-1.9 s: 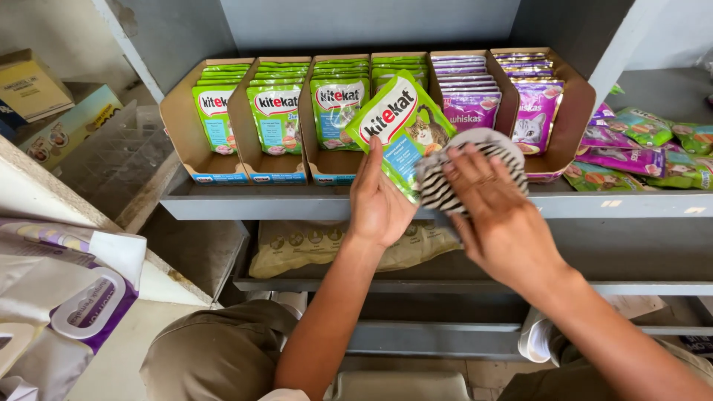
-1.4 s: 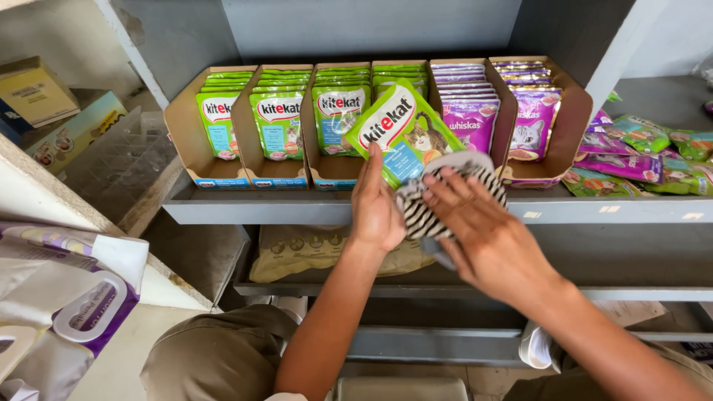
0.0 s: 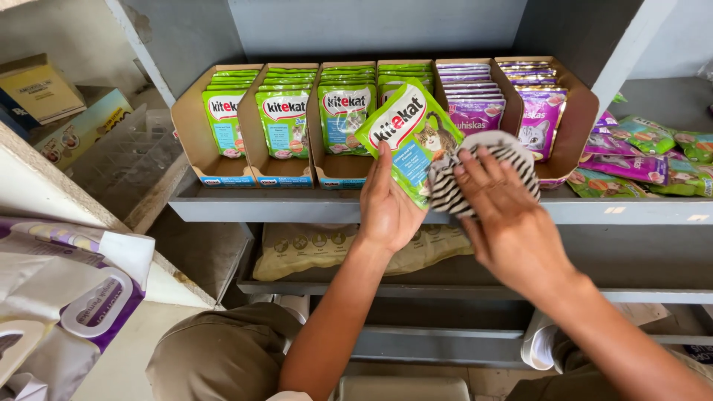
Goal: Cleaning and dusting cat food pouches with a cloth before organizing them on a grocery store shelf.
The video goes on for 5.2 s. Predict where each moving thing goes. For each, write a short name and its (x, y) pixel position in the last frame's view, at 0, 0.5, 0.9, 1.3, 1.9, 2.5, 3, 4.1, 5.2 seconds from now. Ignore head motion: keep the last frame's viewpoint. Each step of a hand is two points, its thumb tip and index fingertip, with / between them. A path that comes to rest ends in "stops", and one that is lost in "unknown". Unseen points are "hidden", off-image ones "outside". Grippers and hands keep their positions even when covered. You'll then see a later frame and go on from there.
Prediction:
green Kitekat cat food pouch: (410, 140) (405, 136) (406, 136) (408, 138) (435, 145) (454, 158) (444, 155) (413, 146) (414, 146)
black and white striped cloth: (481, 178) (510, 166) (458, 189) (503, 161) (451, 196) (461, 191) (465, 198) (471, 196) (477, 187)
left hand: (382, 148)/(412, 128) (368, 140)/(397, 119) (371, 144)/(402, 126) (374, 142)/(408, 118) (358, 149)/(432, 135) (378, 157)/(452, 145) (382, 155)/(445, 141) (377, 153)/(416, 131) (378, 149)/(413, 125)
right hand: (461, 222)/(454, 171) (501, 188)/(505, 142) (447, 227)/(435, 177) (496, 186)/(498, 136) (446, 240)/(424, 193) (445, 230)/(434, 179) (448, 238)/(445, 184) (452, 237)/(448, 182) (457, 233)/(453, 176)

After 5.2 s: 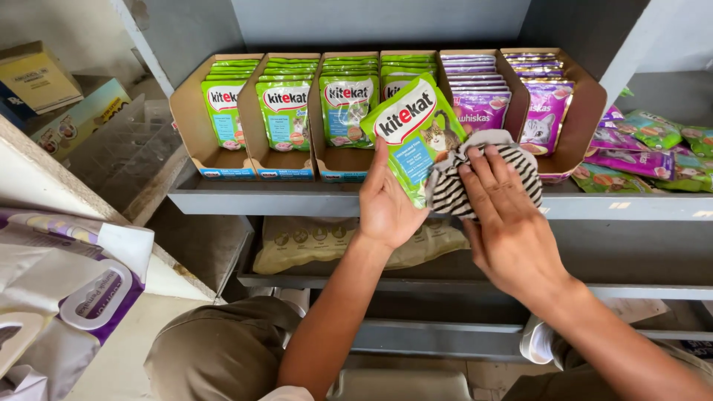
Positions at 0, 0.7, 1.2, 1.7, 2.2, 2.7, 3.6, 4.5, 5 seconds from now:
green Kitekat cat food pouch: (418, 138) (422, 129) (425, 136) (458, 146) (462, 156) (464, 162) (469, 174) (466, 173) (447, 151)
black and white striped cloth: (482, 180) (477, 187) (496, 170) (463, 183) (470, 169) (471, 164) (478, 159) (474, 165) (452, 197)
left hand: (381, 141)/(417, 116) (381, 142)/(420, 119) (370, 139)/(425, 121) (378, 152)/(454, 143) (390, 155)/(464, 144) (393, 157)/(460, 138) (390, 156)/(462, 135) (393, 158)/(465, 147) (367, 150)/(440, 139)
right hand: (461, 227)/(458, 169) (459, 234)/(446, 179) (480, 219)/(470, 163) (455, 225)/(439, 175) (447, 205)/(451, 146) (449, 198)/(456, 144) (454, 193)/(460, 139) (450, 201)/(451, 146) (435, 233)/(429, 180)

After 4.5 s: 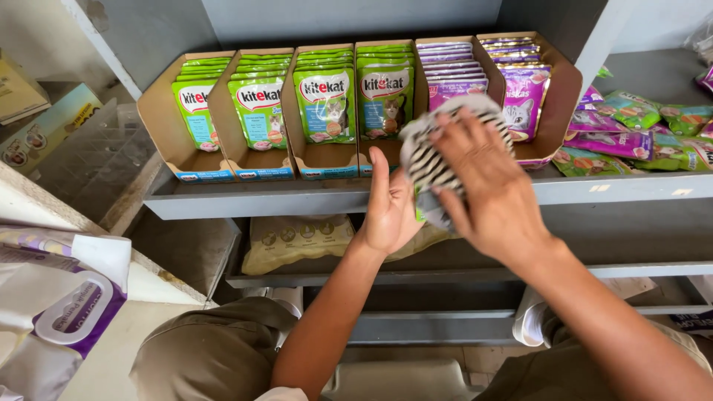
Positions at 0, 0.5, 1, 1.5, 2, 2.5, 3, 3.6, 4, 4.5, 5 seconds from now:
green Kitekat cat food pouch: (448, 165) (428, 143) (411, 135) (395, 132) (429, 133) (444, 137) (450, 154) (454, 155) (452, 144) (445, 147) (447, 157)
black and white striped cloth: (455, 156) (434, 190) (449, 169) (469, 184) (470, 179) (442, 174) (463, 146) (467, 147) (447, 175) (463, 157) (461, 158)
left hand: (374, 153)/(446, 137) (347, 146)/(419, 131) (376, 143)/(398, 119) (350, 132)/(381, 110) (403, 155)/(416, 119) (370, 147)/(431, 137) (369, 155)/(441, 125) (366, 160)/(445, 127) (368, 163)/(439, 143) (358, 154)/(439, 128) (364, 157)/(446, 133)
right hand: (433, 194)/(430, 138) (419, 227)/(410, 173) (430, 213)/(421, 162) (467, 174)/(464, 155) (469, 197)/(468, 164) (418, 219)/(422, 170) (438, 190)/(448, 128) (443, 189)/(453, 124) (432, 212)/(430, 147) (440, 202)/(443, 139) (445, 198)/(443, 135)

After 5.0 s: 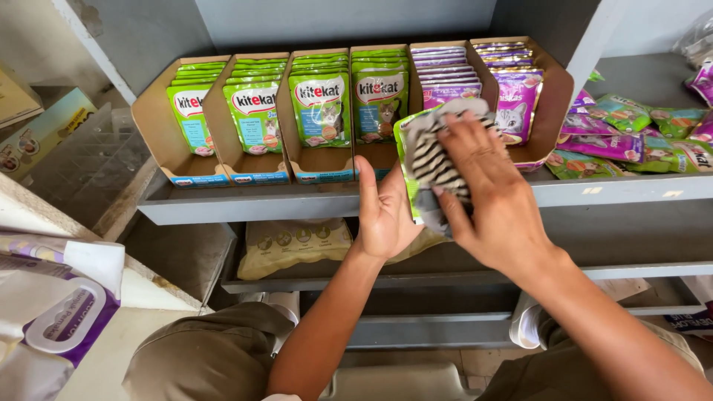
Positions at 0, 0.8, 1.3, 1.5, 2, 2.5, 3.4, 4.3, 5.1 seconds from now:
green Kitekat cat food pouch: (441, 158) (448, 152) (439, 154) (438, 153) (432, 147) (435, 151) (420, 140) (436, 150) (419, 148)
black and white striped cloth: (455, 158) (435, 177) (452, 159) (434, 170) (443, 180) (438, 171) (421, 192) (429, 184) (437, 167)
left hand: (358, 159)/(440, 133) (369, 164)/(435, 143) (355, 157)/(436, 135) (357, 158)/(432, 140) (356, 153)/(433, 141) (357, 155)/(432, 138) (342, 147)/(410, 136) (349, 155)/(431, 148) (334, 153)/(413, 129)
right hand: (440, 199)/(436, 136) (427, 222)/(411, 163) (437, 201)/(435, 141) (432, 213)/(421, 157) (431, 215)/(430, 157) (434, 211)/(422, 153) (418, 236)/(398, 180) (429, 229)/(405, 172) (432, 214)/(417, 152)

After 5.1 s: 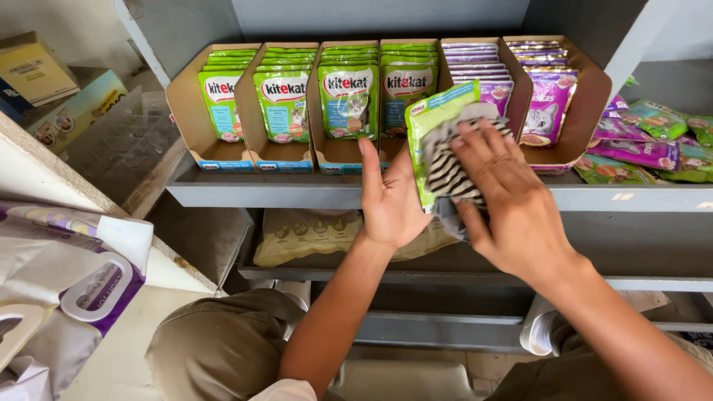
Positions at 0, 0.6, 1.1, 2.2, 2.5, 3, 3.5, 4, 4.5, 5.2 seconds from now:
green Kitekat cat food pouch: (450, 143) (439, 139) (419, 121) (406, 124) (434, 127) (458, 144) (457, 138) (490, 126) (450, 138) (425, 122)
black and white striped cloth: (468, 163) (462, 169) (443, 198) (488, 154) (448, 192) (473, 148) (456, 169) (504, 192) (551, 132) (500, 146)
left hand: (363, 144)/(445, 123) (359, 143)/(437, 121) (364, 133)/(409, 108) (374, 125)/(415, 89) (373, 135)/(424, 111) (376, 140)/(452, 125) (386, 146)/(457, 127) (445, 156)/(426, 84) (422, 139)/(451, 124) (392, 131)/(422, 107)
right hand: (459, 210)/(450, 146) (455, 217)/(445, 156) (440, 240)/(420, 184) (484, 195)/(477, 133) (467, 228)/(440, 172) (465, 198)/(452, 134) (453, 209)/(440, 146) (493, 178)/(499, 161) (552, 149)/(553, 110) (499, 189)/(493, 138)

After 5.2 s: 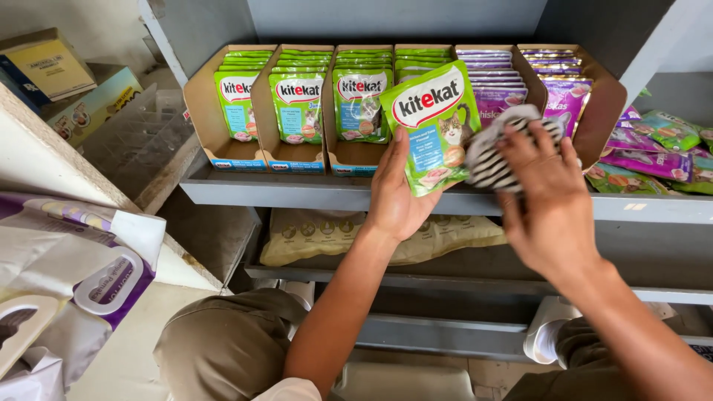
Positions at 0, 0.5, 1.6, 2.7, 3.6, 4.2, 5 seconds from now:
green Kitekat cat food pouch: (435, 127) (525, 98) (431, 44) (423, 106) stops
black and white striped cloth: (508, 151) (530, 182) (465, 167) (484, 178) stops
left hand: (402, 134)/(432, 112) (495, 89)/(504, 31) (426, 36)/outside (443, 154)/(444, 146) (437, 140)/(437, 144) (439, 147)/(431, 153) (432, 145)/(436, 141)
right hand: (506, 193)/(502, 143) (537, 150)/(536, 138) (462, 182)/(444, 144) (457, 180)/(463, 171) stops

